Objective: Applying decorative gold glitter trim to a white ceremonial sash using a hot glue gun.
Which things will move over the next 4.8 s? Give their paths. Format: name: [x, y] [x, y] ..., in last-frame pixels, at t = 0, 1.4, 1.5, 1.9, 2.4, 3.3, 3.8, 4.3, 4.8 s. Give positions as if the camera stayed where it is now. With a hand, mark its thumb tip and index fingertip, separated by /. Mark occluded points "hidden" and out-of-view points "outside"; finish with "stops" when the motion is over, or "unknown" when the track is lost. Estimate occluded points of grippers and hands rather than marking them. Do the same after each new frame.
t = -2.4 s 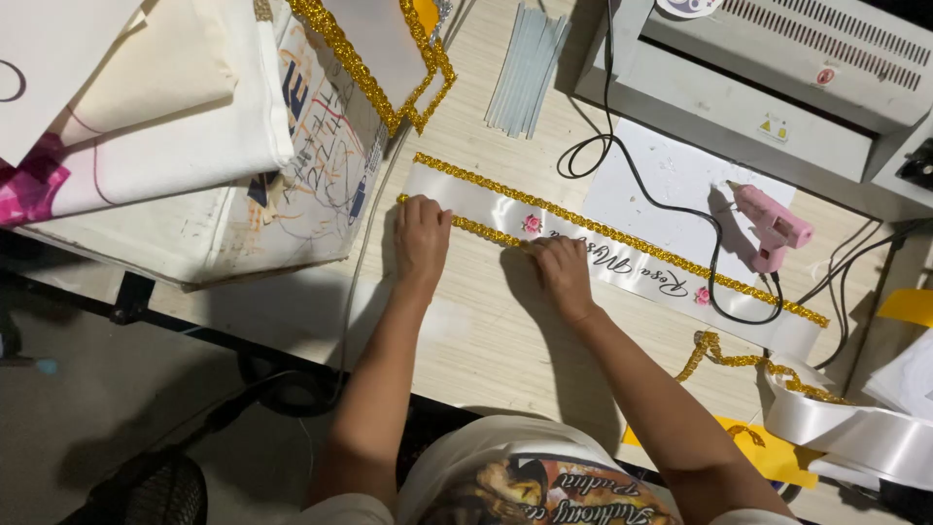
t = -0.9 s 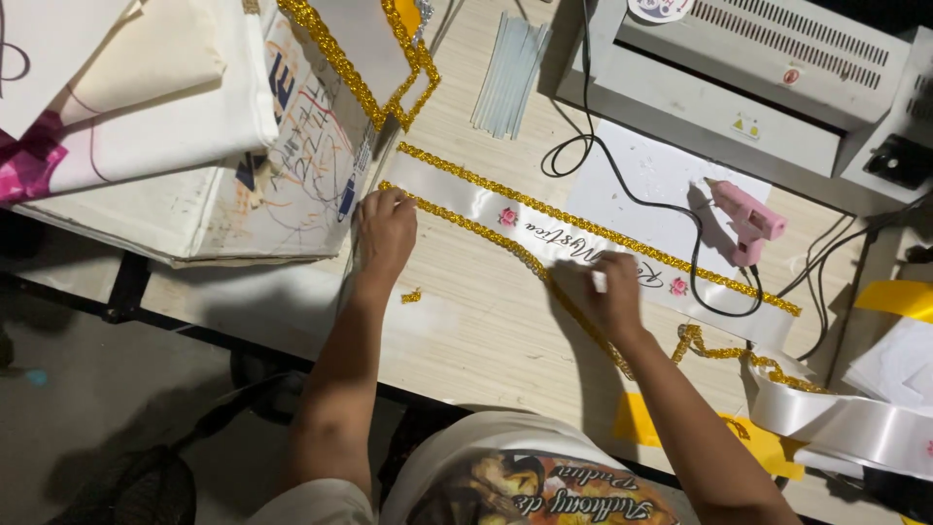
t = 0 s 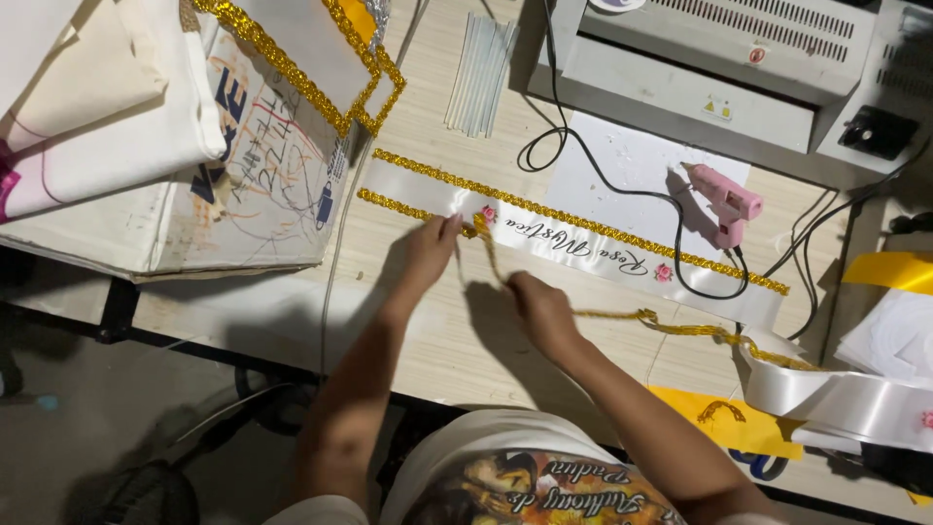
pink hot glue gun: [726, 200] [726, 200] [726, 200] [732, 195] [715, 172] [541, 215] [534, 213] [519, 211] [504, 207]
long gold glitter trim: [499, 277] [505, 317] [494, 320] [518, 314] [522, 311] [509, 308] stops
left hand: [459, 226]/[453, 247] [466, 232]/[452, 209] [474, 246]/[462, 224] [442, 236]/[431, 231] [467, 229]/[447, 213] [458, 221]/[456, 218] [460, 217]/[459, 218] stops
right hand: [511, 289]/[511, 282] [474, 381]/[485, 369] [496, 382]/[491, 369] [714, 227]/[755, 211] [712, 198]/[724, 185] [550, 234]/[545, 226] [545, 230]/[546, 223] [530, 227]/[530, 223] [516, 220]/[521, 222]

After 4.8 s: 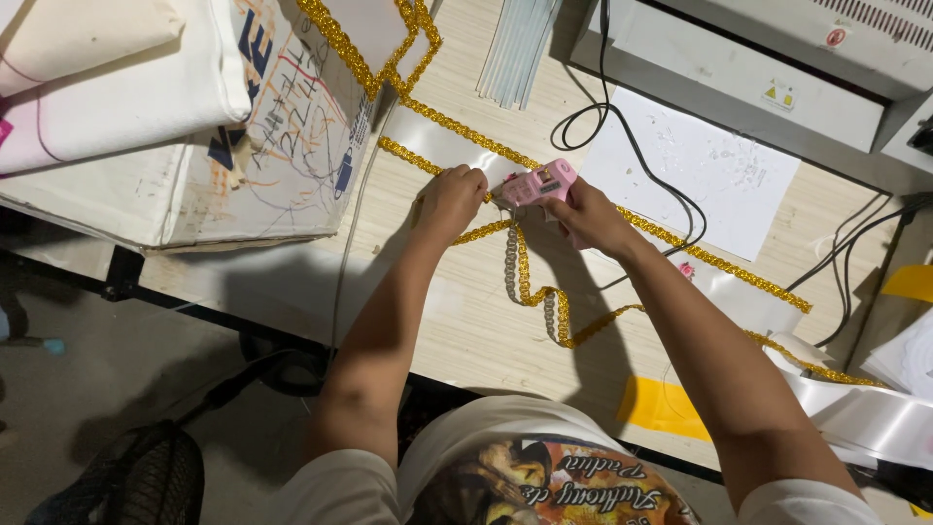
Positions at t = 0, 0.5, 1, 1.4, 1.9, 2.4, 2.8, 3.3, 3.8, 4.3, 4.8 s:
pink hot glue gun: [539, 187] [535, 186] [544, 186] [553, 192] [564, 197] [576, 205] [588, 211] [594, 222] [789, 198] stops
left hand: [482, 187]/[481, 190] [483, 188]/[481, 188] [483, 190]/[482, 190] [484, 190]/[482, 190] [484, 191]/[481, 190] [484, 190]/[481, 190] [482, 190]/[480, 189] [485, 193]/[482, 191] [492, 203]/[484, 190] [439, 206]/[437, 193] [489, 221]/[489, 211]
right hand: [546, 201]/[550, 203] [543, 201]/[549, 204] [548, 205]/[556, 214] [558, 208]/[564, 217] [571, 214]/[574, 222] [582, 221]/[587, 231] [591, 227]/[593, 235] [592, 243]/[595, 240] [759, 224]/[772, 207] [793, 258]/[797, 253] [519, 233]/[516, 229]

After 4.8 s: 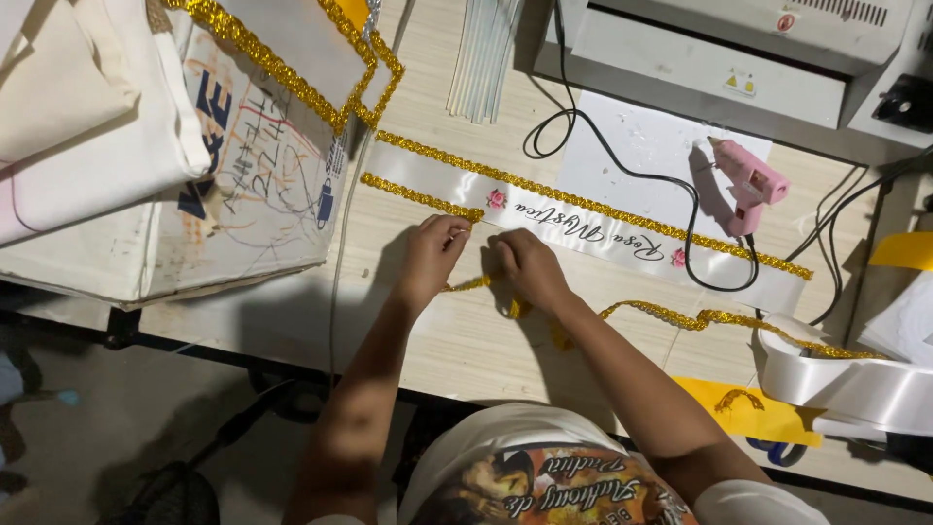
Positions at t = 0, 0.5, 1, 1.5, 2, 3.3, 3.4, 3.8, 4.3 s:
long gold glitter trim: [515, 305] [514, 311] [542, 316] [544, 304] [543, 302] [535, 292] [536, 293] [597, 296] [593, 290]
left hand: [467, 235]/[467, 226] [491, 253]/[497, 251] [468, 241]/[476, 221] [467, 244]/[479, 222] [468, 245]/[482, 222] [506, 266]/[505, 224] stops
right hand: [499, 244]/[496, 240] [511, 246]/[502, 259] [541, 253]/[538, 264] [543, 243]/[550, 253] [542, 240]/[549, 249] [543, 240]/[558, 242] [549, 243]/[564, 243] [537, 268]/[537, 244] [515, 267]/[526, 233]

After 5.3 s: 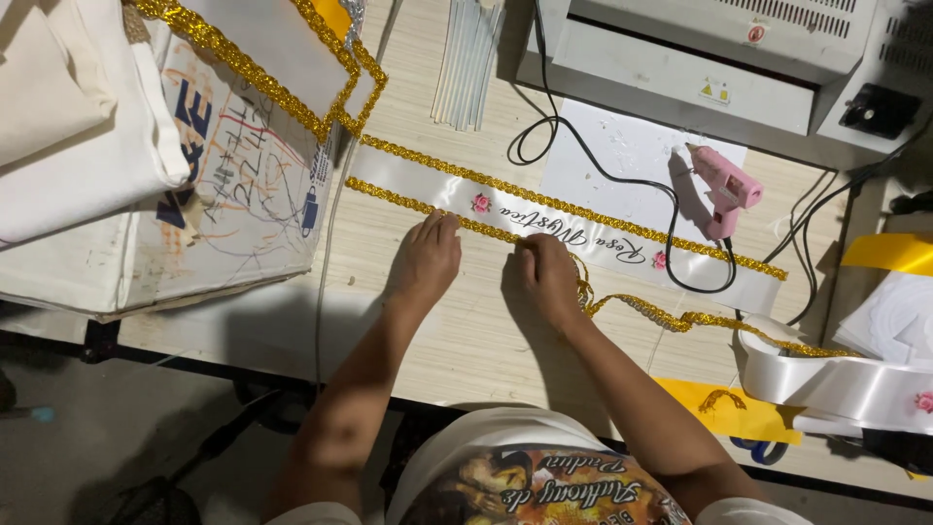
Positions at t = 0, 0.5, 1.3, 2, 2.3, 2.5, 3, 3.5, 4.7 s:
long gold glitter trim: [585, 292] [576, 293] [576, 292] [576, 290] [578, 291] [582, 291] [575, 287] [609, 292] [573, 289]
left hand: [456, 237]/[452, 224] [462, 248]/[458, 234] [452, 244]/[449, 228] [447, 233]/[446, 220] [445, 232]/[444, 219] [444, 231]/[443, 219] [445, 237]/[445, 219] [449, 218]/[441, 217] [388, 158]/[350, 140]
right hand: [523, 253]/[526, 241] [496, 270]/[490, 240] [499, 274]/[489, 245] [496, 268]/[492, 234] [500, 267]/[501, 237] [513, 265]/[513, 240] [482, 267]/[475, 235] [550, 258]/[554, 257] [574, 275]/[581, 262]

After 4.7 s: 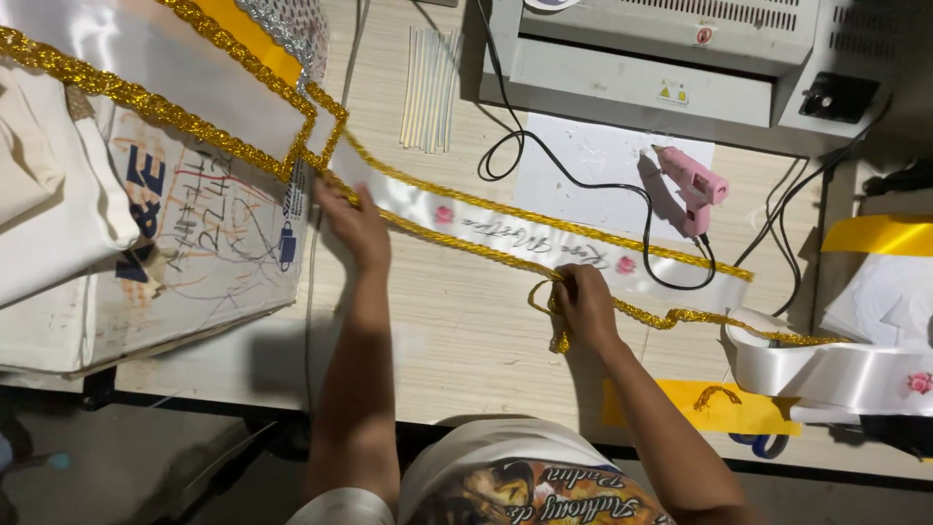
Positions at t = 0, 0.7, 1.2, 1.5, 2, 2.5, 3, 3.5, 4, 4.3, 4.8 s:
pink hot glue gun: [694, 184] [694, 184] [694, 184] [694, 184] [694, 184] [691, 173] [718, 170] [663, 196] [503, 228] [490, 224] [485, 223]
long gold glitter trim: [558, 299] [500, 294] [511, 305] [497, 351] [502, 337] stops
white Rosa Mystica sash: [534, 238] [511, 232] [511, 232] [509, 229] [500, 227] stops
left hand: [367, 184]/[328, 170] [490, 246]/[482, 243] [435, 229]/[436, 227] [432, 232]/[446, 219] [450, 235]/[437, 231] [442, 240]/[452, 236] [457, 241]/[450, 235] [448, 237]/[444, 233] stops
right hand: [560, 284]/[566, 270] [514, 285]/[505, 265] [520, 317]/[527, 304] [502, 371]/[497, 357] [687, 223]/[735, 224] [687, 203]/[696, 188] [694, 201]/[711, 197] [659, 213]/[654, 201] [514, 239]/[515, 232] [504, 237]/[508, 232] [498, 238]/[516, 236]

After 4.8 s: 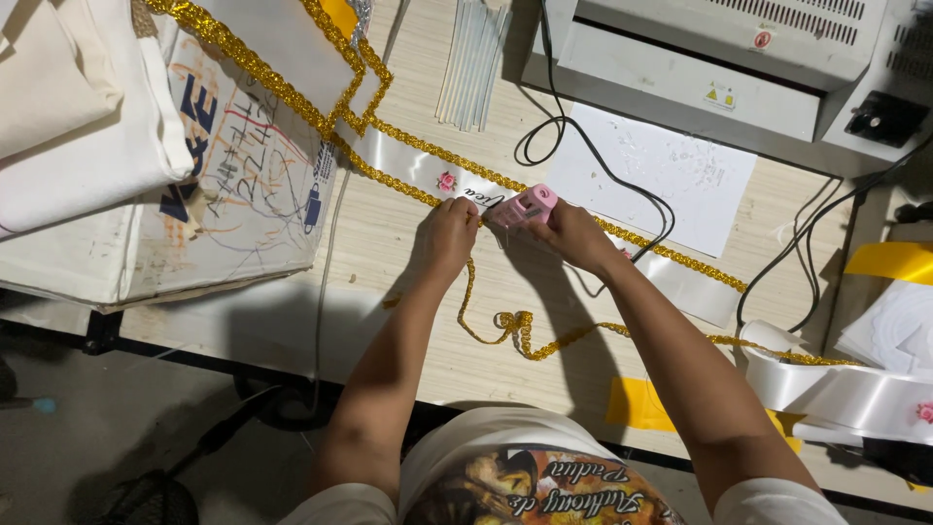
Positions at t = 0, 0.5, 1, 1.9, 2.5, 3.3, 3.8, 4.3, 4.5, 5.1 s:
pink hot glue gun: [525, 207] [535, 210] [547, 217] [570, 226] [579, 242] [758, 207] stops
left hand: [477, 217]/[470, 213] [476, 216]/[472, 214] [477, 216]/[472, 213] [480, 217]/[474, 214] [483, 216]/[478, 214] [486, 220]/[478, 214] [483, 230]/[482, 229] [480, 242]/[487, 223] stops
right hand: [529, 226]/[544, 227] [538, 229]/[550, 234] [550, 235]/[562, 239] [572, 243]/[582, 251] [585, 262]/[601, 271] [748, 229]/[774, 218] [494, 242]/[488, 260] [523, 255]/[527, 263] [542, 260]/[547, 265] [551, 247]/[561, 250]

